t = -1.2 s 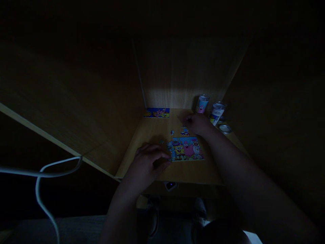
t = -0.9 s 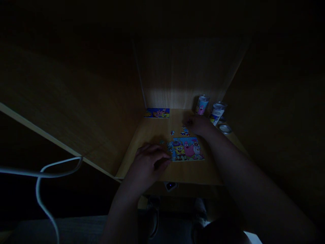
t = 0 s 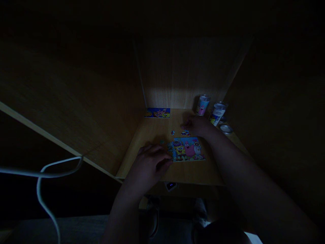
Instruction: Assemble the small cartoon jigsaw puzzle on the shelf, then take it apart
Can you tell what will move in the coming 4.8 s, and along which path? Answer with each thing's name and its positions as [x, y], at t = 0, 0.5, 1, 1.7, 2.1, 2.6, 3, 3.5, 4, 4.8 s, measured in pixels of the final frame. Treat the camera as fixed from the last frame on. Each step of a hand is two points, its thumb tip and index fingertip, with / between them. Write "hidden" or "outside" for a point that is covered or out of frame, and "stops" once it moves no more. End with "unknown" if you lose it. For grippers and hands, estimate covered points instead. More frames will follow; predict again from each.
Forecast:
small bluish jigsaw piece: hidden [183, 126] [182, 127] [179, 124] [176, 126] [174, 129] [173, 128] [173, 129] stops
right hand: [182, 126]/[186, 127] [182, 127]/[186, 128] [183, 129]/[185, 129] [180, 125]/[179, 125] [177, 128]/[176, 126] [175, 131]/[174, 128] [175, 129]/[174, 128] [175, 130]/[173, 129] stops

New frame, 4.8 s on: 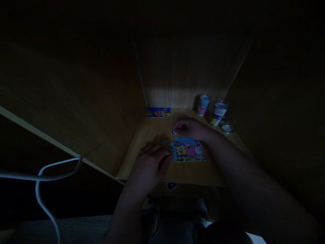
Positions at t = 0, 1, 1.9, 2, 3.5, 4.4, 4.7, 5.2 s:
left hand: [169, 158]/[171, 159] [169, 158]/[170, 160] [169, 157]/[170, 159] [169, 158]/[170, 159] [168, 158]/[169, 160] [157, 152]/[164, 149] stops

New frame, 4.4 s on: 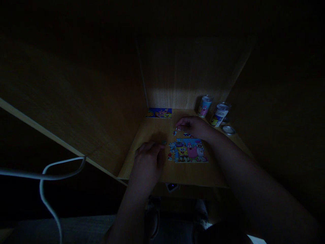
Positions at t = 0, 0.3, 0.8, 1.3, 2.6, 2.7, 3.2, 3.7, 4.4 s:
small bluish jigsaw piece: [176, 129] [176, 129] [172, 133] [171, 135] [168, 140] stops
left hand: [159, 153]/[165, 149] [158, 152]/[164, 149] [160, 152]/[165, 150] [165, 153]/[169, 151] [163, 155]/[171, 151] [163, 155]/[171, 150] [165, 154]/[171, 150] [162, 152]/[166, 150] [171, 163]/[169, 158]
right hand: [178, 129]/[176, 128] [178, 128]/[176, 128] [174, 133]/[173, 132] [176, 131]/[174, 132] [170, 141]/[169, 140] stops

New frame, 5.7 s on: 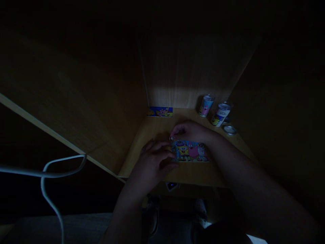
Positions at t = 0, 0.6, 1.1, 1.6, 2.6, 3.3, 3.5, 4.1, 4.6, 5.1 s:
small bluish jigsaw piece: [171, 138] [175, 129] [182, 121] [181, 124] stops
light blue jigsaw piece: hidden [165, 142] [165, 142] [163, 145] [161, 151] [158, 149] [155, 148] stops
pink and blue jigsaw piece: hidden hidden [190, 135] [190, 135] [190, 135] [190, 135] [190, 135] [189, 135] [187, 131] [176, 143]
left hand: [176, 165]/[175, 160] [154, 145]/[157, 142] [149, 155]/[159, 143] [161, 151]/[165, 149] [158, 153]/[160, 152] [153, 149]/[158, 147] [150, 149]/[155, 144] [129, 163]/[139, 152] [131, 166]/[144, 161] [159, 156]/[163, 153]
right hand: [173, 139]/[171, 139] [177, 130]/[176, 130] [185, 121]/[183, 122] [184, 125]/[182, 125] [183, 125]/[184, 128] [183, 122]/[185, 126] [193, 123]/[197, 127] [188, 137]/[196, 138] [185, 134]/[186, 133] [177, 146]/[174, 141]

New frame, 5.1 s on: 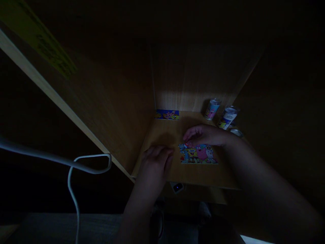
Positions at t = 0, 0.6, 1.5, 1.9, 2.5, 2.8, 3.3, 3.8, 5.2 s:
pink and blue jigsaw piece: [185, 144] [184, 152] [175, 150] [176, 151] [174, 149] stops
left hand: [171, 157]/[174, 154] [183, 157]/[182, 156] [175, 154]/[174, 153] [176, 155]/[178, 156] [174, 154]/[176, 151] [159, 151]/[164, 147] [152, 162]/[156, 158] [163, 152]/[168, 147] [168, 154]/[167, 159]
right hand: [188, 147]/[184, 142] [186, 153]/[185, 146] [183, 138]/[185, 138] [189, 130]/[190, 133] [195, 124]/[196, 127] [204, 124]/[206, 123] [189, 128]/[189, 129] [188, 130]/[190, 130] [187, 128]/[188, 128]

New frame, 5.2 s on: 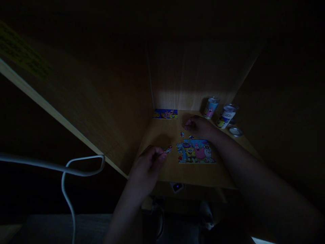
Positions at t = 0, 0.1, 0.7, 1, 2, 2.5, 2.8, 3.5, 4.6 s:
small bluish jigsaw piece: [185, 127] [184, 126] hidden hidden hidden [178, 135] stops
light blue jigsaw piece: [168, 151] [169, 147] [173, 144] [174, 145] [175, 146] [178, 150] stops
left hand: [165, 154]/[165, 159] [167, 150]/[167, 155] [171, 147]/[172, 152] [174, 147]/[174, 152] [175, 149]/[174, 149] [176, 151]/[176, 153] [180, 153]/[182, 154] [179, 155]/[182, 156] [163, 153]/[168, 145]
right hand: [185, 127]/[186, 128] [183, 126]/[184, 127] [178, 148]/[176, 147] [177, 146]/[176, 146] [178, 152]/[178, 150] [175, 137]/[180, 140] [175, 136]/[180, 139] stops

